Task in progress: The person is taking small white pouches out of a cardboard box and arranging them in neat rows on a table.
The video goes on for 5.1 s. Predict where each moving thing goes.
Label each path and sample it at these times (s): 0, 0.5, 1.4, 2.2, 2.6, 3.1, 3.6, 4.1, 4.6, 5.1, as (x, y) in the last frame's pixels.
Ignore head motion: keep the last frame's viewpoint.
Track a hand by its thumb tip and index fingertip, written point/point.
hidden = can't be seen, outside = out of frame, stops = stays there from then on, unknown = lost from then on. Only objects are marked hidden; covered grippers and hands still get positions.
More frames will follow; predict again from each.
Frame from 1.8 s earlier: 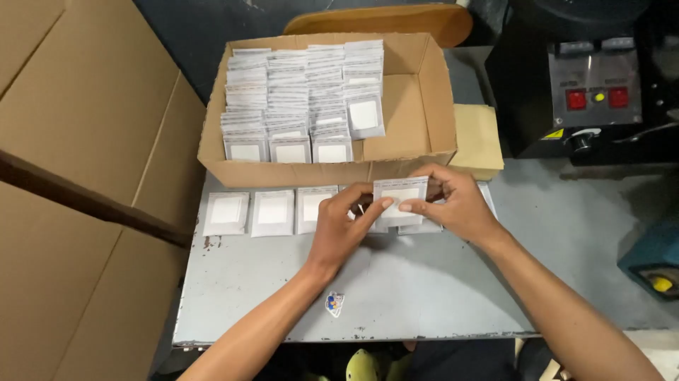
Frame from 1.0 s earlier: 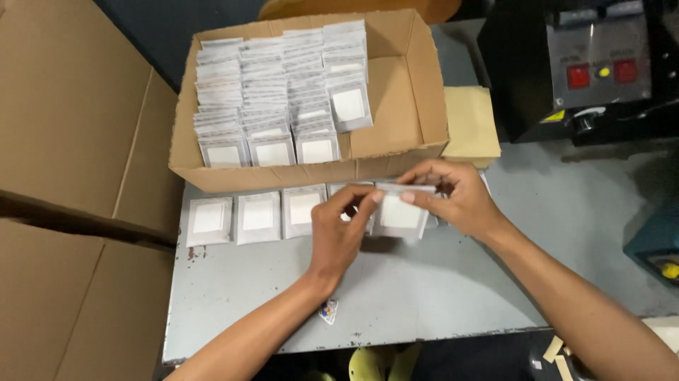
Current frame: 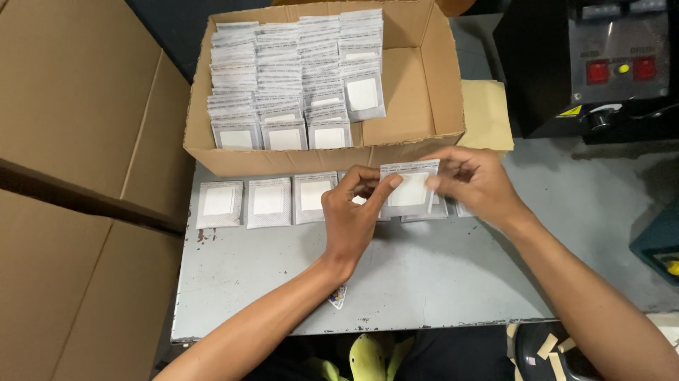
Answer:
small white pouch: (408, 188) (413, 171) (417, 210) (415, 204) (413, 187) (402, 166) (408, 171) (416, 173) (420, 177) (414, 174)
left hand: (397, 180)/(387, 182) (408, 196)/(391, 171) (417, 205)/(426, 201) (399, 184)/(401, 183) (405, 192)/(395, 194) (401, 189)/(389, 178) (399, 187)/(391, 184) (403, 190)/(398, 195) (406, 198)/(401, 197) (407, 197)/(397, 183)
right hand: (424, 183)/(422, 171) (411, 193)/(413, 169) (430, 205)/(431, 192) (415, 184)/(416, 171) (416, 186)/(421, 173) (410, 188)/(415, 164) (421, 171)/(425, 168) (422, 173)/(431, 170) (436, 163)/(443, 168) (418, 177)/(422, 170)

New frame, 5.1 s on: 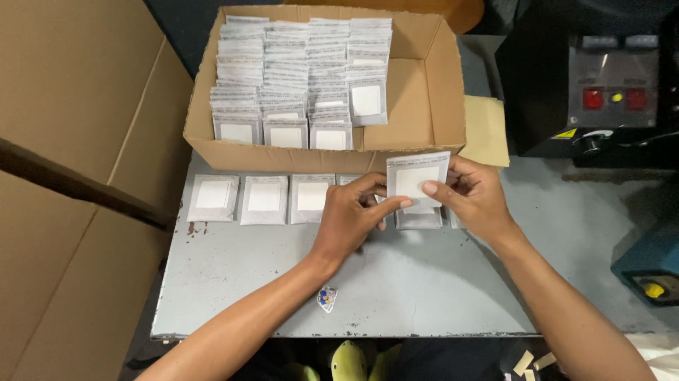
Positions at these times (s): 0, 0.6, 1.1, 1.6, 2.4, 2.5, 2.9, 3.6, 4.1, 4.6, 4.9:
small white pouch: (417, 181) (427, 176) (422, 177) (429, 183) (421, 199) (421, 199) (418, 205) stops
left hand: (410, 203)/(400, 188) (405, 199)/(397, 178) (400, 190)/(392, 179) (403, 191)/(398, 187) (392, 216)/(400, 200) (394, 215)/(400, 200) (391, 213)/(399, 196) (393, 217)/(402, 192) (383, 183)/(389, 167) (341, 147)/(344, 134) (330, 144)/(334, 135)
right hand: (420, 184)/(425, 178) (431, 175)/(430, 168) (428, 178)/(429, 176) (438, 180)/(437, 175) (440, 200)/(441, 178) (438, 198)/(439, 178) (437, 204)/(435, 183) (423, 230)/(417, 204) (429, 202)/(424, 185) (447, 165)/(446, 154) (451, 155)/(446, 148)

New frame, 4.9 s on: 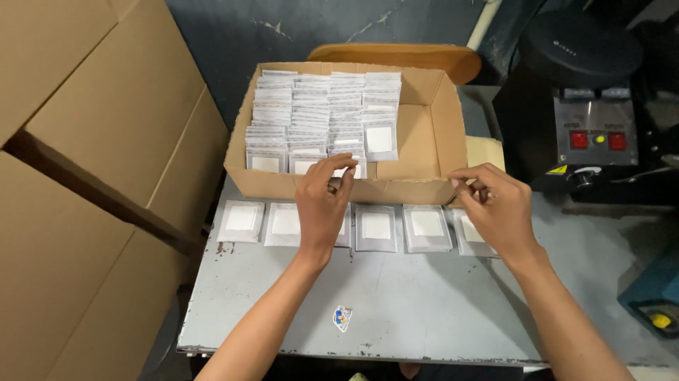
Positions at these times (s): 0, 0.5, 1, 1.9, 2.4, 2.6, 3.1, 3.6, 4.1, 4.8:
small white pouch: (380, 141) (380, 141) (382, 142) (405, 151) (399, 210) (404, 207) (404, 207) (405, 212) (406, 211) (418, 215)
left hand: (350, 172)/(355, 163) (349, 172)/(350, 164) (347, 172)/(350, 164) (358, 171)/(353, 154) (397, 191)/(392, 191) (397, 194)/(389, 194) (396, 190)/(392, 193) (401, 198)/(394, 197) (397, 196)/(392, 200) (411, 220)/(398, 222)
right hand: (455, 183)/(450, 177) (386, 141)/(395, 134) (384, 140)/(397, 122) (412, 136)/(417, 127) (399, 203)/(401, 192) (402, 200)/(402, 187) (408, 197)/(408, 193) (409, 197)/(410, 191) (402, 199)/(405, 188) (407, 202)/(409, 195)

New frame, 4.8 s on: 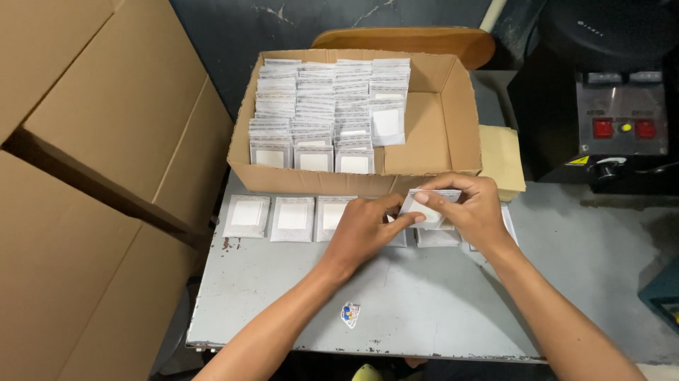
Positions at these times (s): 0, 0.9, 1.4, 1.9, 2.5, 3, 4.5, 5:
small white pouch: (428, 208) (436, 205) (418, 188) (406, 178) (409, 174) (407, 182) (384, 222) (384, 222)
left hand: (420, 216)/(406, 216) (433, 233)/(415, 213) (410, 197)/(398, 194) (397, 188)/(388, 193) (399, 186)/(389, 182) (394, 178)/(388, 187) (364, 207)/(361, 204) (366, 208)/(364, 197)
right hand: (416, 196)/(419, 189) (421, 187)/(428, 182) (402, 210)/(410, 191) (405, 189)/(401, 185) (426, 176)/(420, 192) (418, 182)/(421, 188) (387, 231)/(389, 215) (380, 246)/(383, 219)

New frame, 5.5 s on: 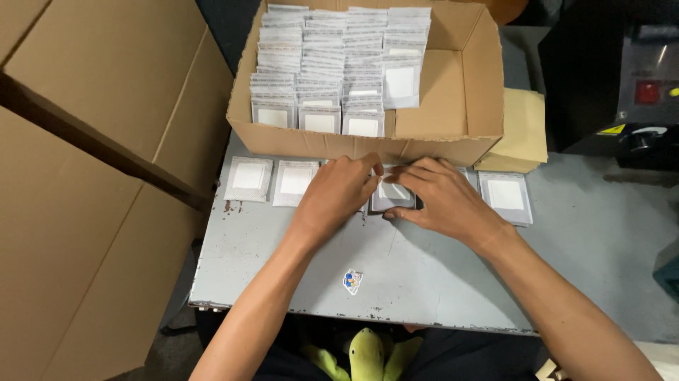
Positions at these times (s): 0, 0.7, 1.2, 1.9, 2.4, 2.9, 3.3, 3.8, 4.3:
small white pouch: (401, 84) (401, 84) (401, 84) (401, 84) (401, 84) (403, 85) (419, 74) (436, 121) (441, 184)
left hand: (375, 178)/(376, 168) (378, 164)/(383, 150) (377, 156)/(389, 145) (369, 138)/(376, 129) (367, 140)/(379, 135) (367, 141)/(381, 135) (367, 142)/(381, 136) (399, 151)/(386, 133) (417, 165)/(410, 178)
right hand: (386, 213)/(394, 189) (454, 136)/(459, 126) (470, 134)/(479, 122) (463, 123)/(468, 119) (413, 80)/(426, 73) (407, 90)/(421, 71) (424, 78)/(432, 57) (451, 110)/(455, 108) (427, 171)/(427, 166)

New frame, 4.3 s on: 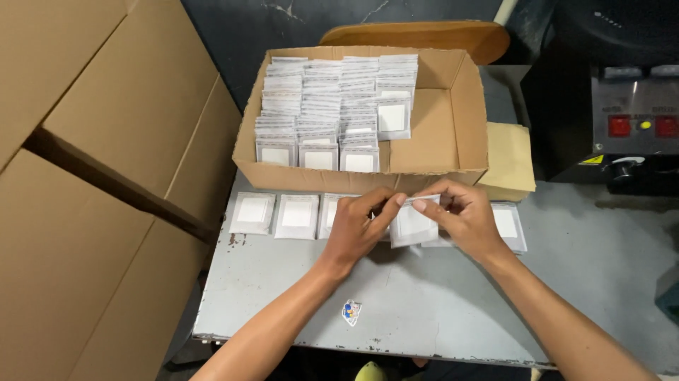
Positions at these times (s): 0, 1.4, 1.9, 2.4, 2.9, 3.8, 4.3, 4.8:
small white pouch: (415, 220) (407, 198) (412, 209) (423, 212) (415, 215) (390, 182) (399, 185) (388, 192)
left hand: (403, 198)/(398, 211) (406, 201)/(398, 194) (418, 218)/(412, 211) (419, 218)/(415, 219) (420, 229)/(407, 231) (401, 198)/(386, 207) (401, 195)/(389, 205) (406, 198)/(391, 213)
right hand: (413, 204)/(414, 199) (432, 196)/(439, 190) (431, 192)/(436, 186) (419, 207)/(428, 208) (420, 215)/(428, 204) (417, 204)/(419, 204) (423, 202)/(431, 190) (421, 202)/(419, 208)

